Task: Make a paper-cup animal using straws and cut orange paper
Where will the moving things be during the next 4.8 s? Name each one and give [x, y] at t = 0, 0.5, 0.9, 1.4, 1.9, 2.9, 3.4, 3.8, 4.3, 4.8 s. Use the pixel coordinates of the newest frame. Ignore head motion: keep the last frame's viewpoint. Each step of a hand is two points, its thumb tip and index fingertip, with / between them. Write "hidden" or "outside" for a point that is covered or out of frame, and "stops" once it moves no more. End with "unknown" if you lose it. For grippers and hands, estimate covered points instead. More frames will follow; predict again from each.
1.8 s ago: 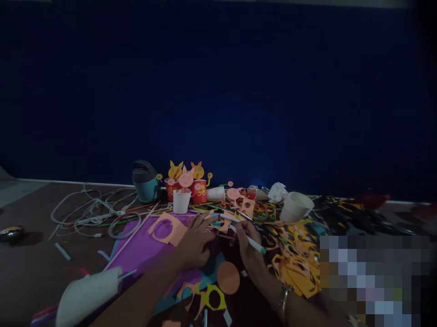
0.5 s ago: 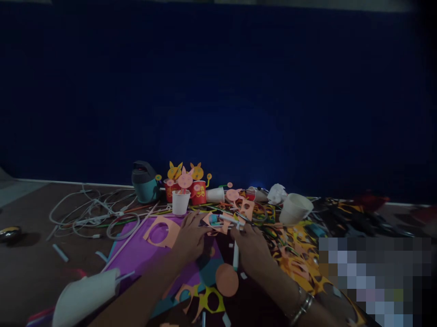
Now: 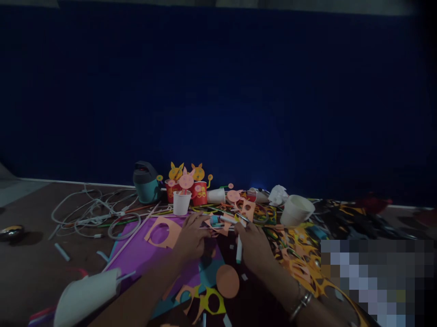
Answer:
white marker with teal end: [240, 249] [244, 237] [236, 245] [236, 250] [235, 244] stops
left hand: [199, 240]/[212, 239] [197, 241]/[214, 238] [201, 240]/[216, 235] [204, 246]/[215, 238] [210, 248]/[211, 244] stops
right hand: [245, 240]/[236, 230] [244, 240]/[239, 230] [223, 246]/[227, 238] [225, 238]/[225, 239] [223, 238]/[227, 247] [221, 243]/[224, 250] [222, 245]/[226, 251] [224, 242]/[227, 249] stops

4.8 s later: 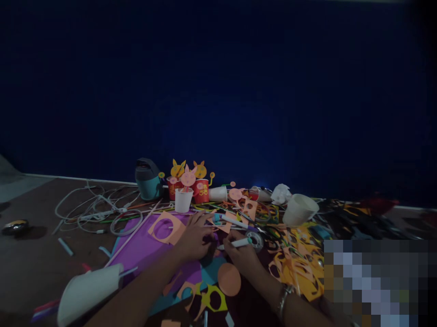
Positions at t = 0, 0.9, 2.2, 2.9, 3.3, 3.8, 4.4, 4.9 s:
left hand: [210, 245]/[213, 243] [210, 245]/[214, 243] [209, 245]/[213, 243] [210, 245]/[214, 243] [211, 245]/[214, 243] [210, 237]/[213, 238] [196, 229]/[206, 230] [203, 239]/[211, 237]

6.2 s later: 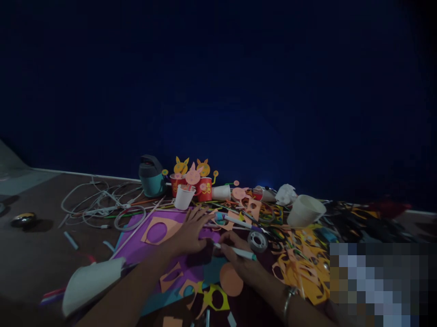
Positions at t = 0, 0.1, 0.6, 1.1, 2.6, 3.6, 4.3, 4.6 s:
right hand: [223, 245]/[220, 246] [222, 244]/[221, 245] [224, 244]/[222, 246] [223, 245]/[222, 245] [220, 245]/[224, 251] [222, 246]/[228, 252] stops

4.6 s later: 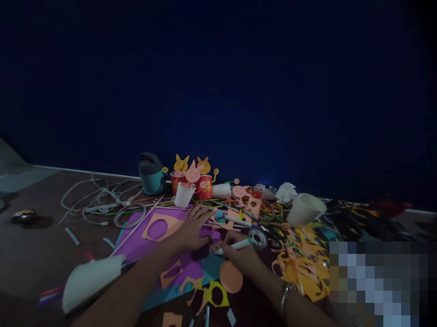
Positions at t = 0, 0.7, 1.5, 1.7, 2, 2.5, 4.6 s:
white marker with teal end: [236, 246] [236, 246] [236, 246] [237, 241] [240, 245] [236, 247] [227, 240]
left hand: [207, 239]/[216, 211] [206, 239]/[216, 212] [199, 215]/[208, 203] [201, 213]/[207, 206] [209, 225]/[214, 223] [194, 259]/[206, 251] unknown
right hand: [223, 244]/[228, 251] [223, 245]/[228, 250] [223, 238]/[223, 240] [225, 235]/[224, 236] [225, 236]/[224, 238] [221, 240]/[220, 242] [216, 238]/[220, 242]

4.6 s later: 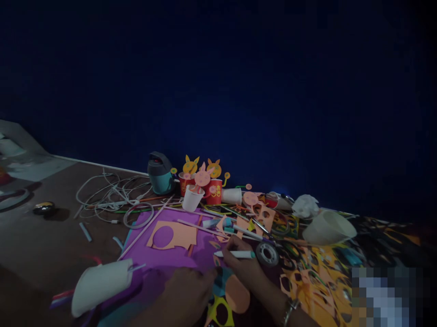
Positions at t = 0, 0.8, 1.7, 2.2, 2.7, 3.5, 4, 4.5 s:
right hand: [224, 250]/[228, 255] [226, 249]/[231, 254] [225, 249]/[230, 255] [228, 252]/[232, 256] [227, 250]/[231, 255] [230, 254]/[232, 256] stops

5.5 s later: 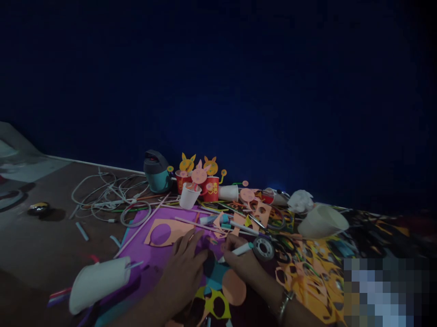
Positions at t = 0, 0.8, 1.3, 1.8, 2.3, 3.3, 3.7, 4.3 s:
white marker with teal end: [237, 252] [235, 252] [236, 252] [246, 243] [254, 240] [240, 243] [241, 245] [233, 253]
orange paper circle: [234, 287] [234, 287] [234, 287] [234, 287] [235, 286] [217, 256] stops
small orange paper snout: [217, 255] [217, 255] [217, 255] [226, 247] [227, 247] [227, 247] hidden hidden
left hand: [198, 264]/[209, 257] [196, 263]/[209, 257] [195, 264]/[209, 257] [196, 255]/[207, 242] [230, 318]/[238, 302] [218, 284]/[220, 274] [213, 277]/[215, 277] [211, 275]/[213, 279]
right hand: [227, 253]/[230, 255] [224, 252]/[227, 255] [227, 256]/[230, 257] [235, 242]/[239, 246] [244, 228]/[241, 231] [230, 234]/[227, 235] [232, 233]/[230, 244] [220, 247]/[228, 252]

